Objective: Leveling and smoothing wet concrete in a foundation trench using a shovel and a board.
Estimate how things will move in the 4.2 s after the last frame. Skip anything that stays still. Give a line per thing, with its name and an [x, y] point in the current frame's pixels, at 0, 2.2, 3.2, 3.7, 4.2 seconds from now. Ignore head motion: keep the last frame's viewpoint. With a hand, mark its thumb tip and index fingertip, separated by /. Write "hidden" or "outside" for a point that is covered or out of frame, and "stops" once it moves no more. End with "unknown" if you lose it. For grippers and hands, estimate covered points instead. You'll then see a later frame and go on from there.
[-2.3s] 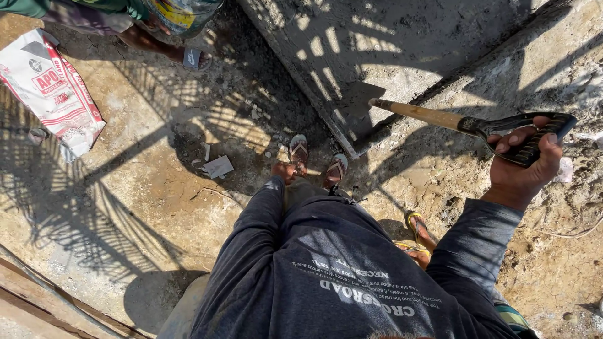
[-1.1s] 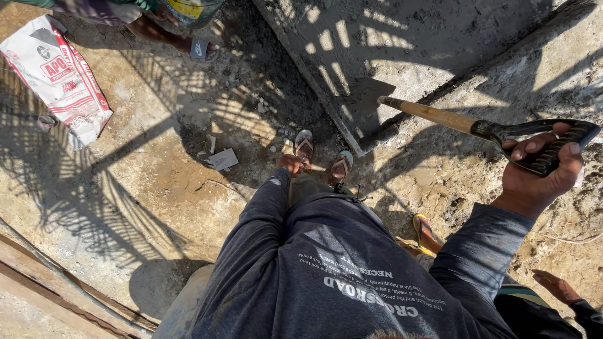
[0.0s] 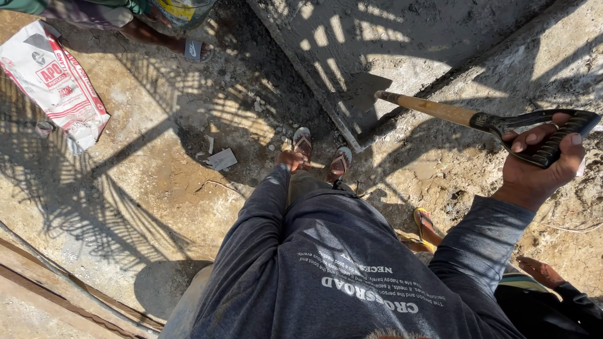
wooden shovel with black D-grip: [443, 111] [393, 149] [347, 111] [346, 111] [329, 107]
left hand: [298, 168]/[300, 162] [389, 127]/[381, 132] [344, 100]/[335, 105] [343, 107]/[337, 114] [327, 97]/[312, 103]
right hand: [570, 143]/[555, 127] [444, 217]/[443, 218] [397, 167]/[403, 167] [393, 172]/[397, 173] [379, 156]/[387, 162]

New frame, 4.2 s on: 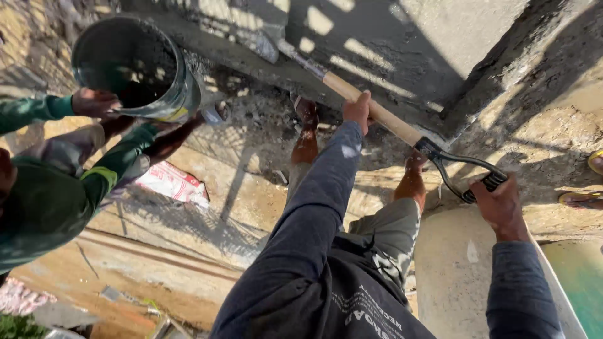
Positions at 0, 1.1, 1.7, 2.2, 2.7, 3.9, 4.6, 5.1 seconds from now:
wooden shovel with black D-grip: [373, 110] [305, 69] [301, 99] [474, 148] [380, 55] [326, 88] outside [329, 48]
left hand: [366, 90]/[352, 98] [284, 42]/[282, 45] [256, 75]/[263, 80] [468, 112]/[466, 118] [342, 15]/[349, 19] [283, 62]/[289, 68] unknown
right hand: [473, 171]/[493, 169] [390, 131]/[402, 128] [425, 153]/[441, 147] unknown

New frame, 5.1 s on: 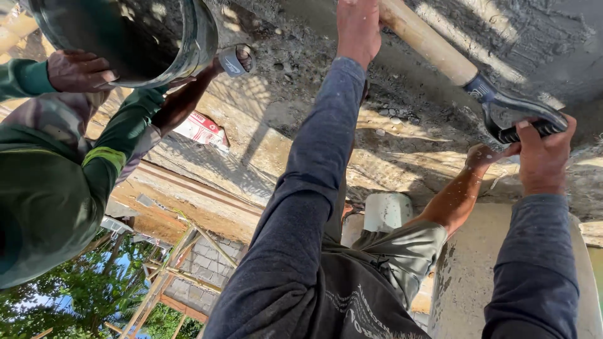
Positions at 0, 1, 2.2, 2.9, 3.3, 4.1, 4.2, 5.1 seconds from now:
wooden shovel with black D-grip: [415, 32] [403, 70] [392, 133] outside outside outside outside outside
right hand: [523, 128]/[546, 120] [514, 206]/[531, 205] [568, 233]/outside outside outside outside outside outside

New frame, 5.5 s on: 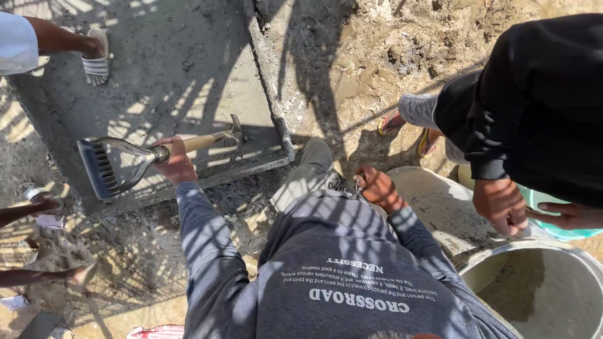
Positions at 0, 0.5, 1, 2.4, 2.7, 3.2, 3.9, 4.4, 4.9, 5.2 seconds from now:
wooden shovel with black D-grip: [187, 146] [183, 119] [226, 36] outside outside outside outside outside outside outside
left hand: [177, 137]/[169, 139] [176, 106]/[171, 109] [239, 28]/[231, 22] [290, 40]/[286, 48] [361, 46]/[361, 51] [347, 37]/[350, 33] [332, 11]/[342, 17] [326, 4]/[336, 8] [344, 18]/[356, 21] [341, 21]/[351, 22]
right hand: [357, 179]/[359, 171] [349, 98]/[346, 89] outside outside outside outside outside outside outside outside

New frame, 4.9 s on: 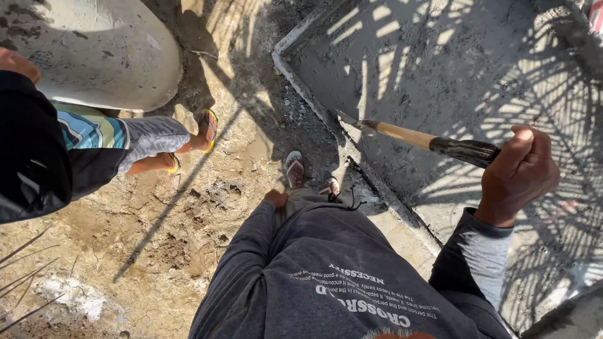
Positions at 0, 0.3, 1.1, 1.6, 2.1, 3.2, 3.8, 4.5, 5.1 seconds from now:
wooden shovel with black D-grip: [409, 136] [416, 147] [419, 169] [425, 171] [427, 171] [416, 158] [424, 153] [435, 161] [434, 160]
left hand: [289, 193]/[279, 197] [290, 190]/[283, 195] [294, 194]/[291, 194] [296, 192]/[289, 198] [295, 193]/[292, 195] stops
right hand: [531, 137]/[512, 135] [536, 165]/[514, 160] [521, 203]/[498, 204] [517, 210]/[499, 207] [520, 209]/[500, 207] [529, 181]/[510, 178] [540, 172]/[517, 173] [543, 192]/[523, 189] [549, 193]/[526, 190]

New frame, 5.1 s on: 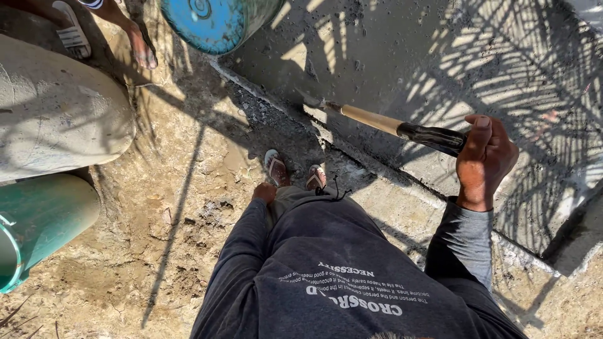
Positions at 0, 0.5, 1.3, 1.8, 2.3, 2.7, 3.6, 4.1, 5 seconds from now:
wooden shovel with black D-grip: [374, 120] [373, 116] [367, 117] [373, 116] [387, 119] [401, 127] [376, 109] [369, 98] [385, 104]
left hand: [275, 189]/[273, 190] [275, 181]/[275, 185] [281, 194]/[274, 201] [282, 191]/[277, 196] [292, 194]/[280, 197] [294, 197]/[285, 199] [284, 192]/[273, 196] [284, 197]/[273, 198] [281, 199]/[271, 199]
right hand: [487, 117]/[469, 119] [491, 116]/[469, 118] [491, 106]/[473, 114] [497, 106]/[478, 113] [492, 113]/[478, 113] [501, 133]/[480, 135] [480, 94]/[472, 100] [495, 75]/[480, 83] [500, 97]/[489, 102]

